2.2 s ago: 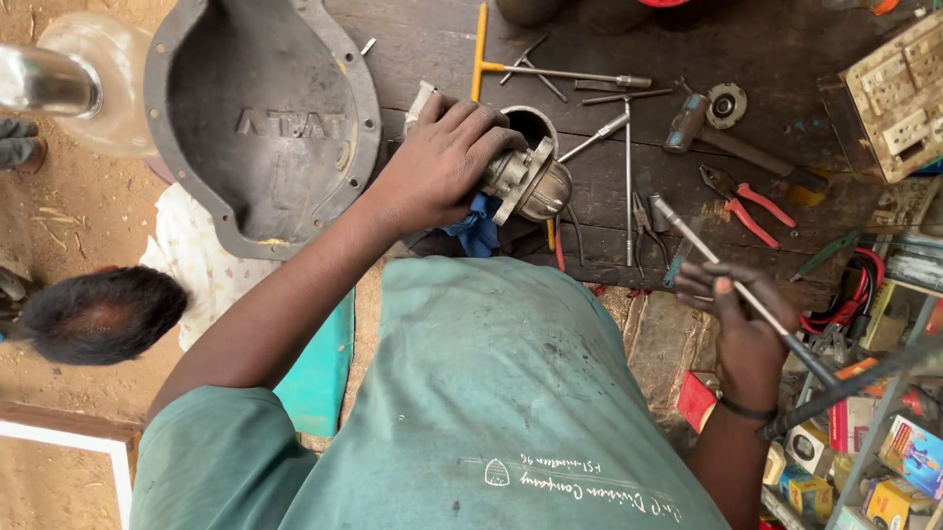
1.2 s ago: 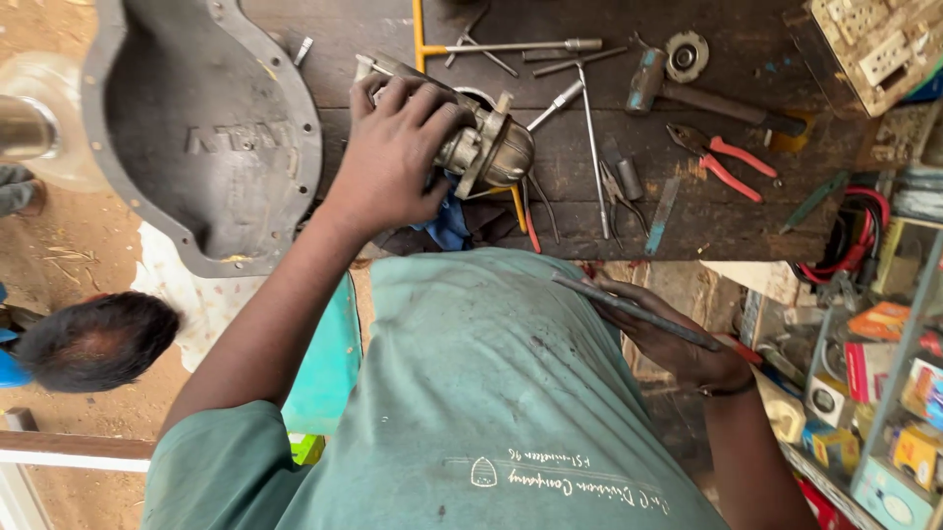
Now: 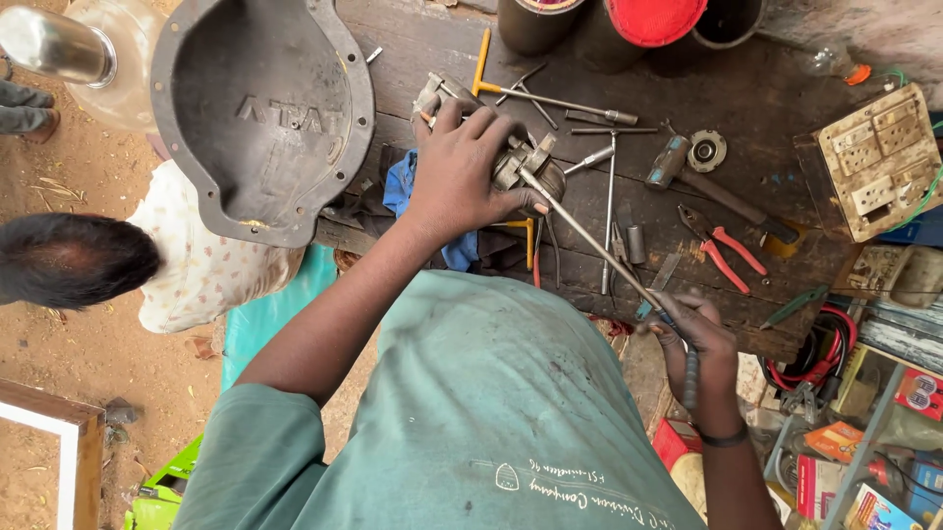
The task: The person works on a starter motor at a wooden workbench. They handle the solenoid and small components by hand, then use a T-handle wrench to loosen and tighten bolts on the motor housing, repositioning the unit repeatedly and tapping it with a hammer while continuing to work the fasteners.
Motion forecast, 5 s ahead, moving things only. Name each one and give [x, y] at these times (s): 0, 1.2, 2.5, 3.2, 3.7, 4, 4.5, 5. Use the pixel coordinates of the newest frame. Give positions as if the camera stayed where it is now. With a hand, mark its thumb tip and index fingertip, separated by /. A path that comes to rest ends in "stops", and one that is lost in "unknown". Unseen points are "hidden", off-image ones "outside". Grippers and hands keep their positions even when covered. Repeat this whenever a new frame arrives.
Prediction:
long T-handle wrench with dark grip: [626, 274] [645, 251] [638, 245] [637, 261] [633, 255] [638, 251] [632, 254] [633, 245]
left hand: [538, 204]/[514, 126] [535, 185]/[540, 163] [538, 192]/[542, 159] [530, 192]/[541, 169] [533, 192]/[532, 156] [529, 190]/[533, 154] [531, 206]/[534, 128] [487, 193]/[516, 137]
right hand: [648, 320]/[652, 292] [684, 319]/[713, 274] [707, 311]/[684, 319] [704, 313]/[708, 298] [695, 315]/[713, 288] [708, 305]/[721, 292] [686, 303]/[689, 283] [666, 287]/[658, 261]

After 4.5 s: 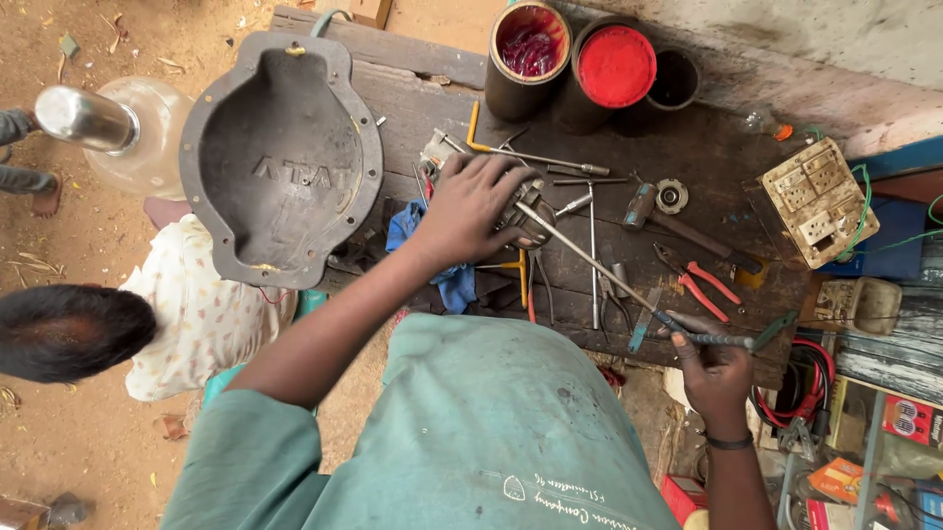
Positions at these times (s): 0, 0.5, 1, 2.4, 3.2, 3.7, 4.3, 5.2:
long T-handle wrench with dark grip: [622, 286] [622, 277] [615, 283] [606, 297] [599, 304] [603, 309] [587, 308] [583, 306]
left hand: [529, 239]/[531, 169] [487, 228]/[514, 179] [486, 235]/[526, 177] [493, 241]/[522, 180] [489, 239]/[511, 191] [495, 230]/[514, 192] [502, 223]/[518, 191] [489, 246]/[524, 188]
right hand: [674, 331]/[676, 312] [655, 315]/[647, 291] [653, 310]/[643, 296] [633, 338]/[636, 308] [638, 333]/[629, 318] [637, 334]/[628, 325] [634, 334]/[624, 359] [639, 319]/[615, 342]

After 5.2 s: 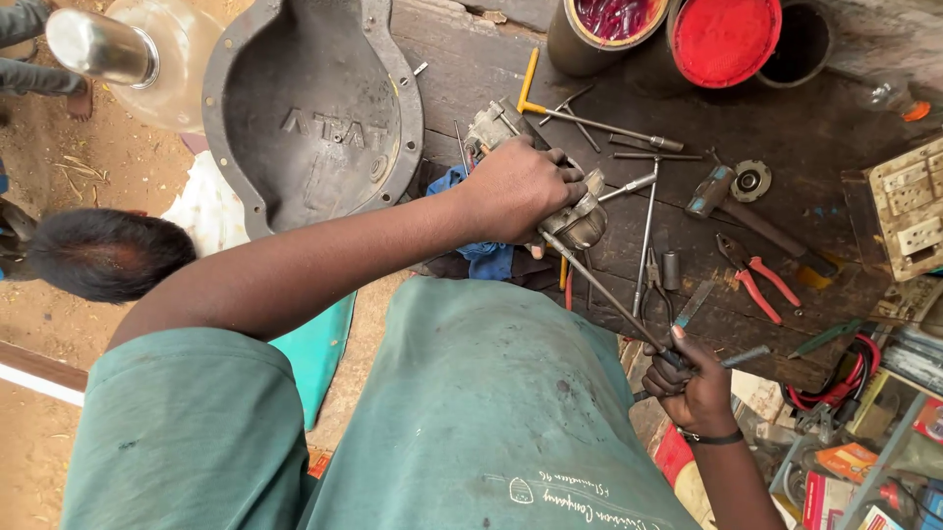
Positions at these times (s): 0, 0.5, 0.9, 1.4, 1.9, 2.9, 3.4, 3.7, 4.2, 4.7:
long T-handle wrench with dark grip: [622, 309] [601, 324] [615, 332] [613, 351] [620, 344] [612, 329] [601, 323] [597, 317] [608, 314] [612, 317]
left hand: [531, 253]/[576, 191] [535, 243]/[579, 187] [526, 239]/[570, 192] [524, 237]/[564, 192] [529, 246]/[559, 194] [520, 258]/[550, 200] [525, 246]/[563, 196] [518, 258]/[571, 194] [525, 258]/[570, 188] [528, 257]/[574, 183]
right hand: [684, 329]/[654, 351] [636, 349]/[633, 364] [662, 378]/[639, 374] [643, 397]/[627, 379] [644, 393]/[640, 370] [634, 376]/[643, 349] [629, 367]/[630, 344] [630, 362]/[630, 336] [635, 355]/[641, 331] [642, 358]/[645, 333]

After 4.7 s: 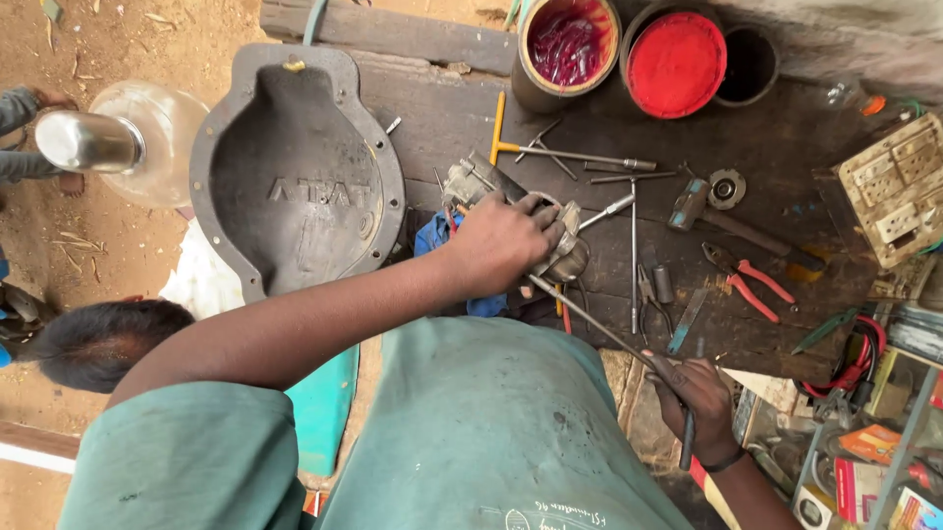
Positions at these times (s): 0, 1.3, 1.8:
left hand: [525, 294]/[559, 219] [503, 289]/[544, 225] [507, 291]/[547, 241]

